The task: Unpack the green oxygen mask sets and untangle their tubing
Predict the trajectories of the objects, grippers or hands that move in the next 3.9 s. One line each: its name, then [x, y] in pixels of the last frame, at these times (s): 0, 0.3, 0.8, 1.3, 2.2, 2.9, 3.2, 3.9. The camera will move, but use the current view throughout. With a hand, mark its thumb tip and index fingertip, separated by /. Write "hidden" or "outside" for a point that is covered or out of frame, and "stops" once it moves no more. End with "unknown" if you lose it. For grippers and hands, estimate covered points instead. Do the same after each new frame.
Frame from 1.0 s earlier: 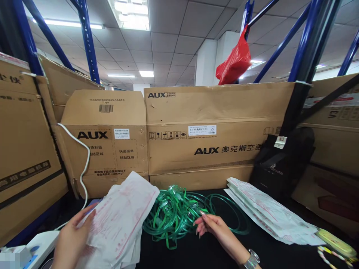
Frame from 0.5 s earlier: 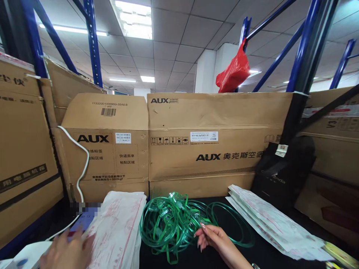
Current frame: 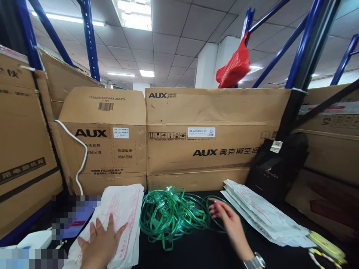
white pouch with red print: [264, 211] [264, 211] [261, 205] [259, 200] [166, 234] [168, 239] [170, 239] [133, 201]
left hand: [122, 224]/[110, 216] [123, 213]/[125, 205] [134, 221]/[140, 214] [135, 220]/[140, 213] [137, 217]/[140, 216] [138, 222]/[140, 222] [139, 224]/[145, 222] [103, 209]/[104, 200]
right hand: [217, 204]/[212, 201] [269, 210]/[287, 206] unknown

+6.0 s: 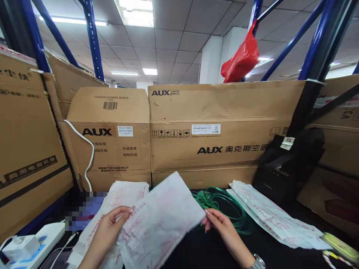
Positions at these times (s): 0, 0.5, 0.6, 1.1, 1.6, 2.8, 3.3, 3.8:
white pouch with red print: [160, 223] [112, 215] [113, 216] [108, 216] [112, 220] [112, 216] stops
left hand: [134, 211]/[132, 212] [83, 214]/[82, 213] [85, 216]/[85, 216] [80, 214]/[81, 214] [92, 212]/[87, 218] [141, 220]/[146, 213] stops
right hand: [206, 212]/[201, 213] [207, 208]/[201, 213] [207, 208]/[201, 213] [206, 208]/[200, 215] [206, 208]/[200, 215] [283, 212]/[306, 218] unknown

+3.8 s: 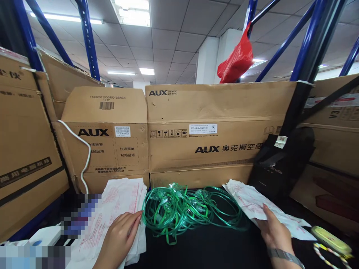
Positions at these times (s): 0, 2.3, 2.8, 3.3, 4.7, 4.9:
white pouch with red print: hidden [184, 234] [201, 222] [222, 206] [182, 207] [184, 198]
green oxygen mask with tubing: hidden hidden [153, 213] [160, 210] hidden hidden

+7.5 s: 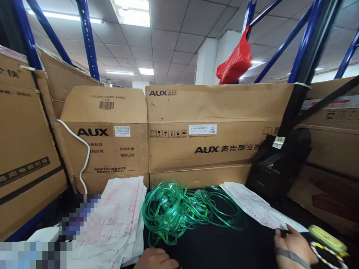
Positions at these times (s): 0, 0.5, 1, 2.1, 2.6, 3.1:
white pouch with red print: [258, 208] [258, 206] [220, 184] [184, 225] [218, 188] [227, 182]
green oxygen mask with tubing: hidden hidden hidden hidden [140, 219] [151, 208]

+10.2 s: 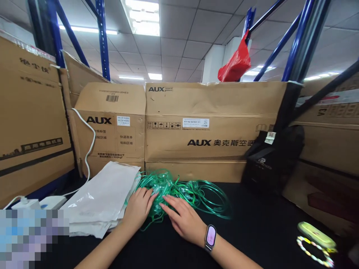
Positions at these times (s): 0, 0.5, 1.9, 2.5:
green oxygen mask with tubing: [155, 191] [156, 197] [159, 204] [160, 209]
left hand: [155, 196]/[155, 193] [150, 200]/[152, 198] [162, 218]/[164, 212] [168, 224]/[166, 227]
right hand: [175, 218]/[161, 206] [175, 224]/[162, 207] [180, 207]/[183, 204] [185, 200]/[183, 217]

